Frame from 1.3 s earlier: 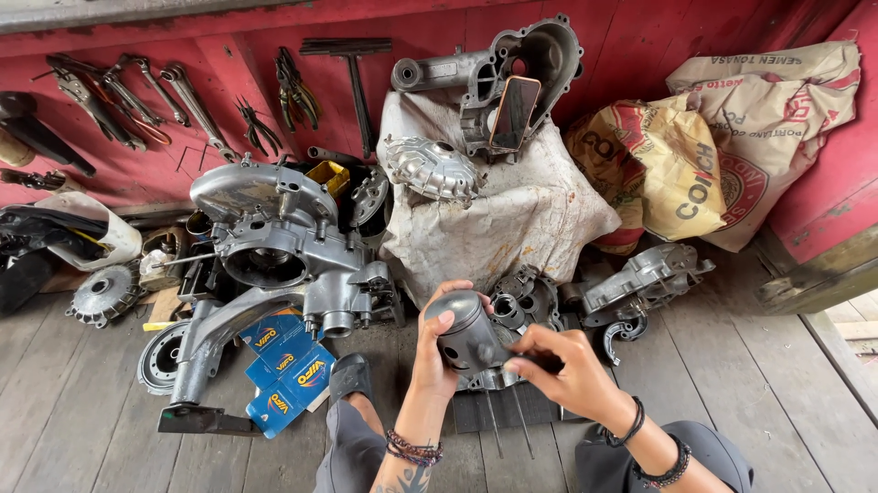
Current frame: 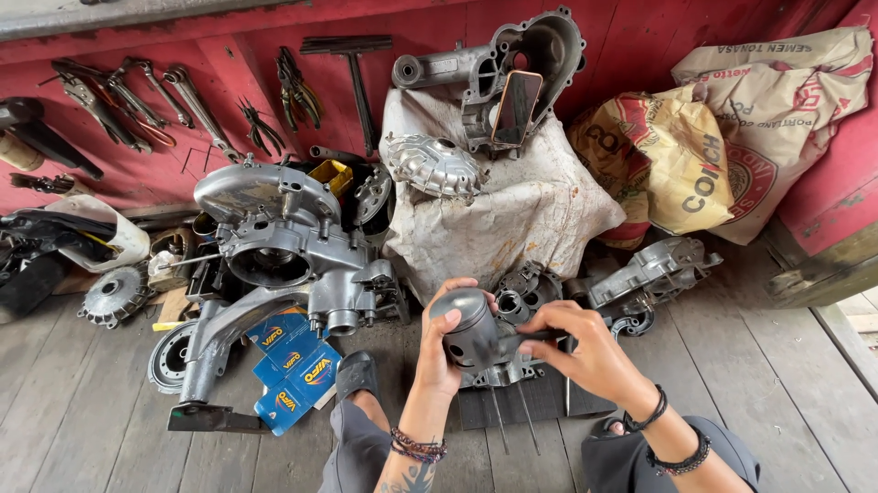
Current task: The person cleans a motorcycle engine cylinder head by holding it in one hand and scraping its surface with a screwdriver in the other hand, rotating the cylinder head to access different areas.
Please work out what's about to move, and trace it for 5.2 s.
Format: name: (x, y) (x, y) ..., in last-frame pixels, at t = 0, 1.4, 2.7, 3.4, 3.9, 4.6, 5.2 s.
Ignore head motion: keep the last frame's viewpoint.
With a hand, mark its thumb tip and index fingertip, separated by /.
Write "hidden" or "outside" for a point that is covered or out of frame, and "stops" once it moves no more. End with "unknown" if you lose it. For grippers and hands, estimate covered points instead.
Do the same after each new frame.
silver metal piston: (469, 329) (473, 335) (475, 346) (480, 342) (475, 334) (500, 325) (501, 327)
small black-handled brush: (538, 337) (535, 356) (539, 343) (544, 346) (560, 318) (542, 346) (554, 327)
left hand: (457, 317)/(473, 285) (466, 319)/(476, 283) (447, 317)/(505, 307) (468, 326)/(504, 294) (438, 295)/(495, 280) (508, 344)/(511, 289) (514, 341)/(516, 291)
right hand: (525, 354)/(527, 338) (522, 359)/(528, 362) (528, 352)/(537, 353) (524, 354)/(528, 349) (549, 311)/(542, 316) (524, 344)/(531, 344) (537, 329)/(550, 328)

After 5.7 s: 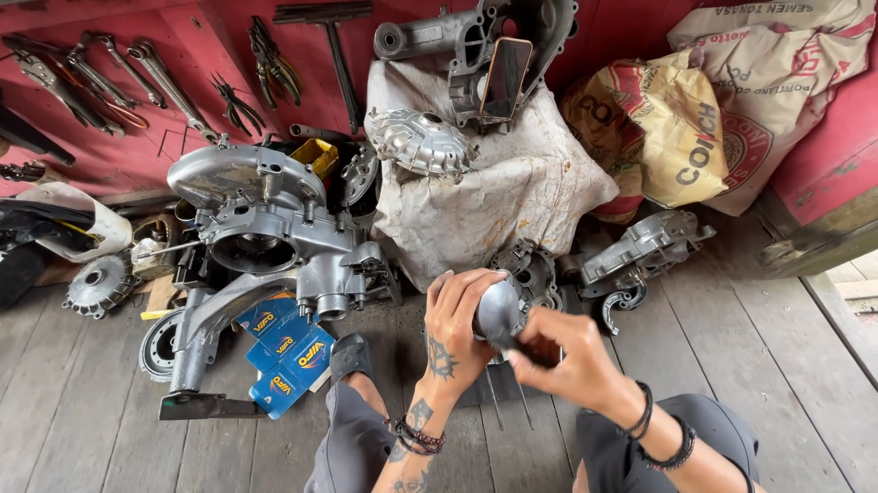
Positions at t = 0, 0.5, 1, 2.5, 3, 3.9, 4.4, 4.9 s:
small black-handled brush: (530, 349) (528, 345) (546, 305) (544, 323) (547, 309) (531, 346) (529, 351) (536, 348)
left hand: (508, 321)/(503, 277) (505, 313)/(505, 272) (511, 309)/(505, 273) (506, 303)/(502, 260) (507, 308)/(501, 259) (510, 307)/(502, 261) (511, 326)/(507, 263) (516, 334)/(503, 259)
right hand: (517, 359)/(530, 349) (508, 345)/(523, 339) (531, 306)/(546, 306) (523, 324)/(541, 321) (533, 305)/(543, 305) (516, 347)/(522, 346) (522, 351)/(521, 349) (520, 353)/(522, 346)

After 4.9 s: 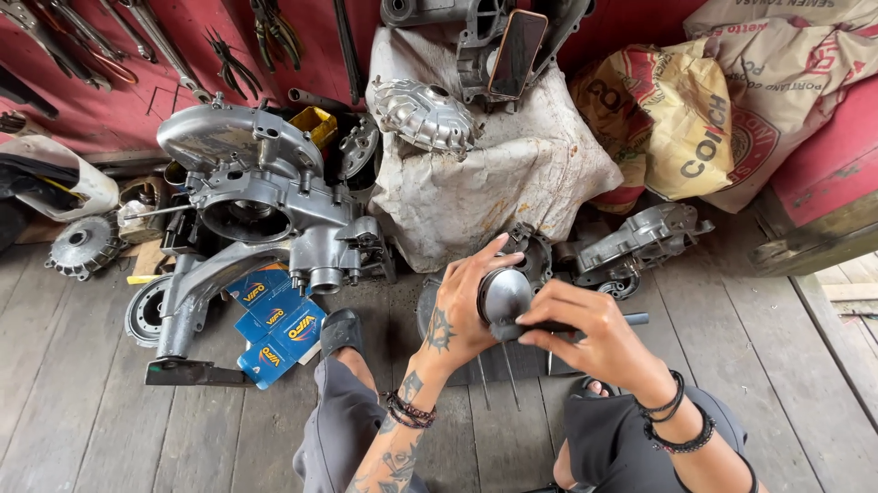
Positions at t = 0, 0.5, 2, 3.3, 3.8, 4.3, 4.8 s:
silver metal piston: (503, 299) (499, 296) (505, 297) (499, 289) (498, 291) (503, 297) (485, 305)
small black-handled brush: (538, 329) (550, 315) (539, 317) (541, 309) (546, 300) (566, 292) (552, 293)
left hand: (517, 314)/(510, 236) (513, 322)/(497, 232) (513, 318)/(518, 257) (513, 314)/(505, 246) (513, 315)/(506, 252) (533, 341)/(504, 246) (467, 285)/(492, 231)
right hand: (522, 334)/(524, 326) (533, 318)/(533, 309) (529, 325)/(532, 316) (532, 316)/(535, 305) (538, 306)/(541, 294) (555, 299)/(560, 287) (537, 294)/(530, 281)

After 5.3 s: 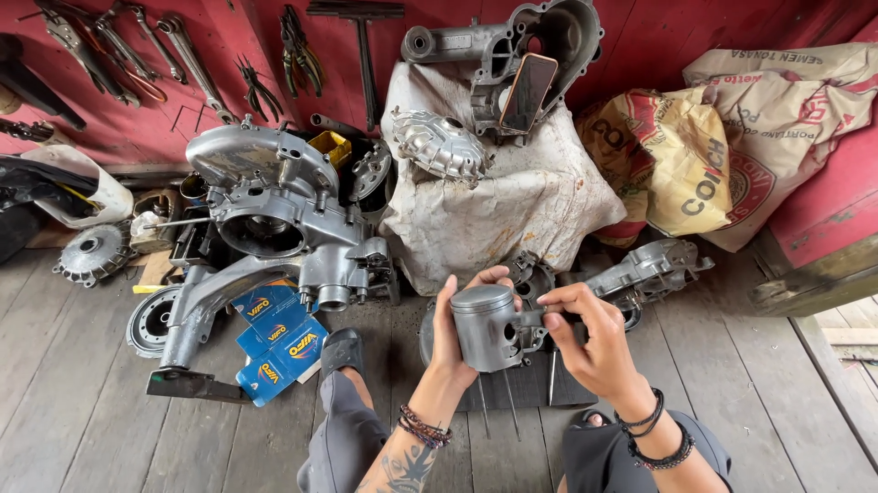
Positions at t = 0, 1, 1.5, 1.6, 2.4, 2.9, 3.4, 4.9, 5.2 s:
silver metal piston: (486, 327) (476, 331) (473, 329) (473, 327) (466, 315) (467, 307) (459, 308) (414, 363) (440, 353)
small black-handled brush: (551, 316) (529, 329) (524, 327) (523, 328) (517, 331) (513, 322) (509, 307) (464, 342) (493, 348)
left hand: (450, 281)/(505, 271) (452, 289)/(465, 297) (451, 283)/(453, 308) (453, 282)/(454, 307) (434, 279)/(448, 281) (427, 272)/(441, 282) (423, 276)/(443, 271) (387, 335)/(405, 330) (417, 317)/(431, 317)
right hand: (550, 308)/(540, 301) (507, 340)/(515, 323) (503, 340)/(518, 327) (501, 344)/(517, 328) (505, 339)/(516, 327) (501, 339)/(519, 322) (495, 324)/(511, 310) (449, 362)/(477, 338) (483, 364)/(505, 345)

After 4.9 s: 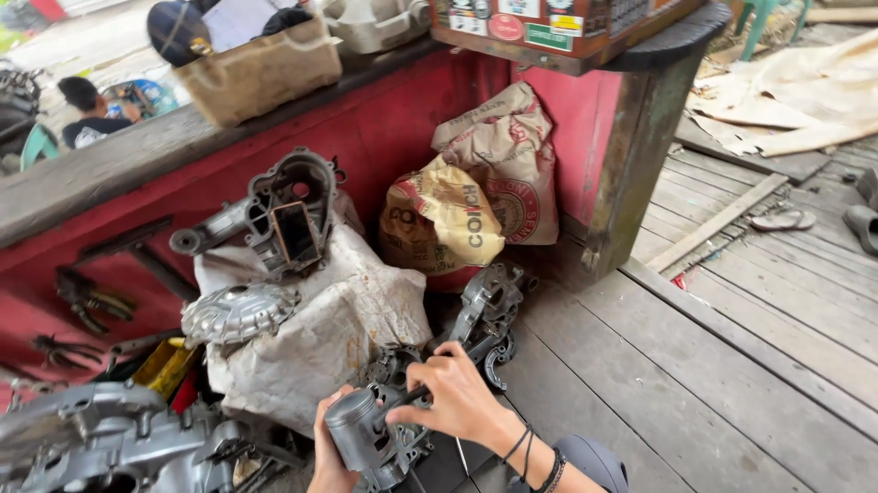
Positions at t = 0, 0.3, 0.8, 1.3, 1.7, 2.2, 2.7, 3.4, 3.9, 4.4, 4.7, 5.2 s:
silver metal piston: (359, 429) (386, 417) (455, 387) (462, 391) (472, 390) stops
small black-handled brush: (405, 401) (433, 408) (511, 392) (518, 404) (523, 400) (524, 393) (514, 416) (520, 407) (517, 415) (526, 401) (525, 401) (519, 410)
left hand: (334, 398)/(353, 393) (364, 378)/(379, 379) (432, 351)/(446, 347) (442, 351)/(454, 356) (448, 348)/(457, 360) (445, 346)/(455, 356) (441, 346)/(453, 358) (440, 343)/(451, 354) (443, 344)/(455, 357) (445, 345)/(452, 359) (443, 345)/(452, 354) (442, 343)/(459, 345)
right hand: (388, 423)/(418, 397) (421, 424)/(446, 405) (494, 403)/(519, 399) (507, 414)/(531, 408) (509, 411)/(531, 406) (508, 400)/(531, 398) (496, 429)/(520, 419) (504, 418)/(530, 412) (500, 426)/(517, 421) (509, 409)/(532, 406) (507, 411)/(532, 408) (502, 423)/(527, 415)

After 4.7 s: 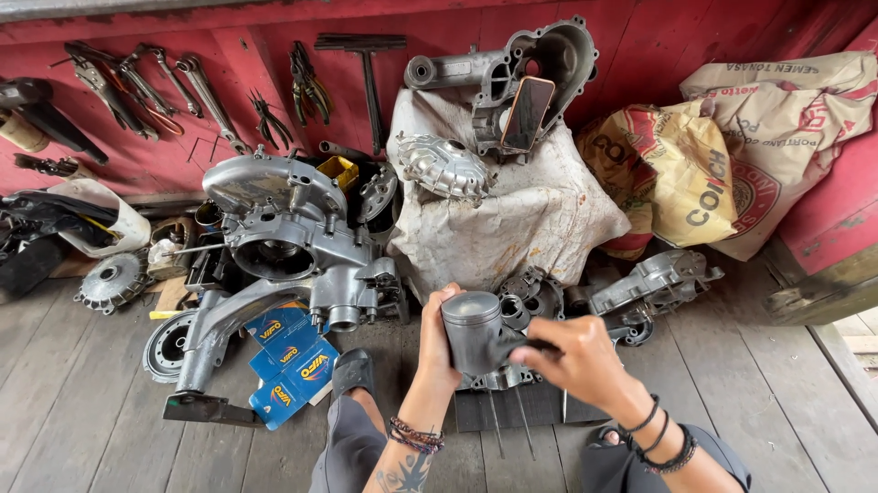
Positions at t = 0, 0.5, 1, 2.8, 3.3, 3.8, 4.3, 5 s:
silver metal piston: (475, 333) (474, 331) (473, 331) (481, 299) (474, 303) (472, 302) (487, 293) (510, 297)
small black-handled brush: (530, 345) (523, 354) (532, 337) hidden hidden hidden (548, 289) (558, 286)
left hand: (447, 292)/(457, 302) (446, 291)/(465, 292) (448, 290)/(467, 294) (436, 270)/(485, 274) (434, 270)/(494, 284) (438, 270)/(498, 273) (454, 269)/(491, 278) (478, 266)/(508, 287)

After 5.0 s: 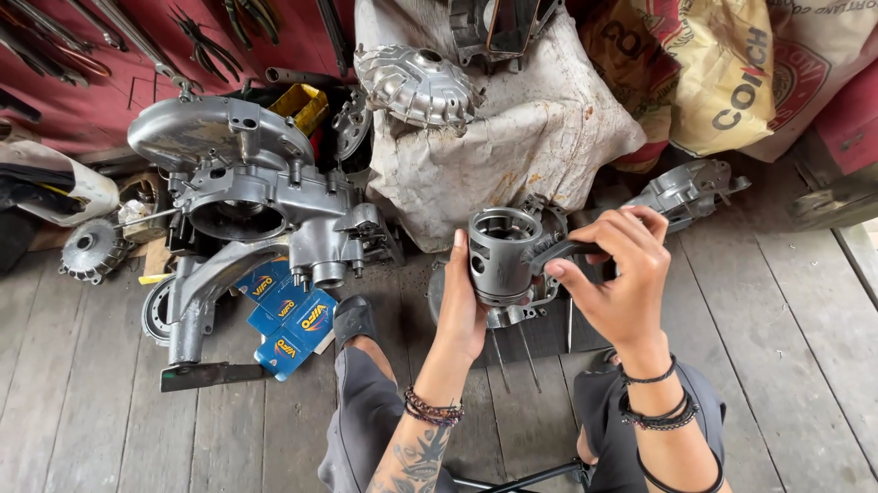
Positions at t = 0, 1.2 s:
small black-handled brush: (564, 249) (564, 280)
left hand: (462, 221)/(501, 242) (470, 243)/(494, 220)
right hand: (535, 268)/(567, 246) (525, 307)/(553, 271)

